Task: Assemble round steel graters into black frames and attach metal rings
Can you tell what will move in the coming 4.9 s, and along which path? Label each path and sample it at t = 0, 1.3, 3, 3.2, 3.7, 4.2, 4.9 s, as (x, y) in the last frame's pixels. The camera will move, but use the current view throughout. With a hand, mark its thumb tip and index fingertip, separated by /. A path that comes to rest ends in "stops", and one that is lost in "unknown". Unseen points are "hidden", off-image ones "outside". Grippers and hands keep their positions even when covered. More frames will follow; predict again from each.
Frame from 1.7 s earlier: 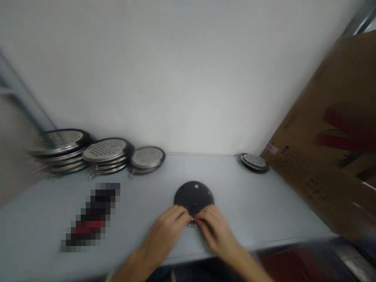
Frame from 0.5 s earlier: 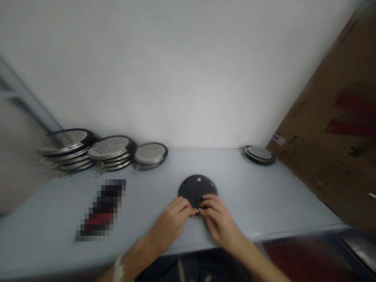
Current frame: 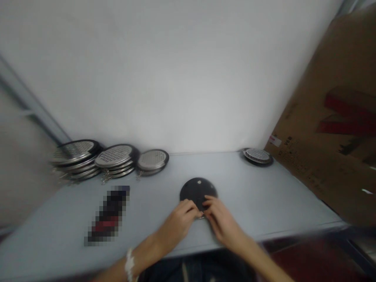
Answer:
assembled round grater with black frame and ring: (199, 197) (153, 157) stops
flat grey perforated disc: (257, 154) (257, 154) hidden (254, 152) (172, 182) stops
round perforated steel grater lid: (257, 157) (257, 157) hidden (251, 157) (186, 184) stops
round metal base tray: hidden hidden hidden hidden (257, 153) (231, 183) (196, 225)
round black plastic frame: (260, 161) (260, 161) (260, 161) (260, 161) (259, 156) (237, 186) (230, 201)
left hand: (198, 217)/(203, 218) (150, 166)/(150, 162) (153, 187)/(153, 181) (153, 187)/(153, 181) (158, 193)/(155, 190) (178, 222)/(179, 221) (183, 250)/(181, 232)
right hand: (210, 215)/(204, 217) (224, 205)/(219, 206) unknown

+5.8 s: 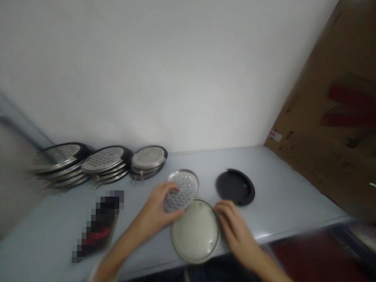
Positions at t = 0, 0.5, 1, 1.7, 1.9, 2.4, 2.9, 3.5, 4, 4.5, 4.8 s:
flat grey perforated disc: (177, 197) (200, 230) (201, 234) (201, 233) (201, 233) (200, 232) (199, 233) (199, 233) (200, 232) (196, 231) (196, 231)
round perforated steel grater lid: (183, 185) (183, 185) (183, 185) (183, 185) (183, 185) (183, 185) (183, 185) (183, 185) (183, 185) (183, 184) (178, 178)
left hand: (182, 209)/(180, 192) (191, 260)/(199, 234) (188, 232)/(198, 219) (197, 247)/(201, 220) (197, 248)/(202, 220) (193, 244)/(199, 220) (193, 244)/(198, 223) (193, 248)/(199, 223) (194, 234)/(199, 212) (177, 202)/(181, 205) (166, 195)/(166, 193)
right hand: (222, 216)/(213, 213) (218, 220)/(212, 218) (215, 221)/(209, 218) stops

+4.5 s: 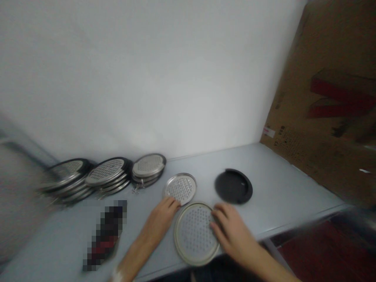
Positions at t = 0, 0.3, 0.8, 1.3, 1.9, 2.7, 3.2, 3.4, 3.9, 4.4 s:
round perforated steel grater lid: (180, 189) (175, 184) (182, 203) (197, 228) (198, 234) (197, 231) (197, 227) (195, 223) (203, 224) (204, 229)
round metal base tray: (197, 233) (197, 234) (197, 235) (198, 243) (199, 245) hidden hidden hidden hidden hidden
round black plastic frame: (233, 186) (233, 186) (233, 186) (233, 186) (233, 186) (233, 186) (233, 186) (228, 196) (209, 223) (210, 232)
left hand: (178, 207)/(181, 209) (166, 201)/(166, 199) (169, 214)/(169, 210) (177, 250)/(172, 253) (187, 264)/(187, 237) (195, 262)/(191, 234) (193, 257)/(189, 230) (194, 254)/(187, 226) (199, 253)/(198, 226) (172, 210)/(176, 199)
right hand: (214, 225)/(210, 215) (214, 224)/(210, 216) (211, 229)/(211, 205) (209, 267)/(204, 211) (214, 262)/(206, 227) (214, 261)/(207, 234) (245, 184)/(247, 172) (243, 191)/(239, 178) (221, 215)/(214, 202) (227, 255)/(222, 227)

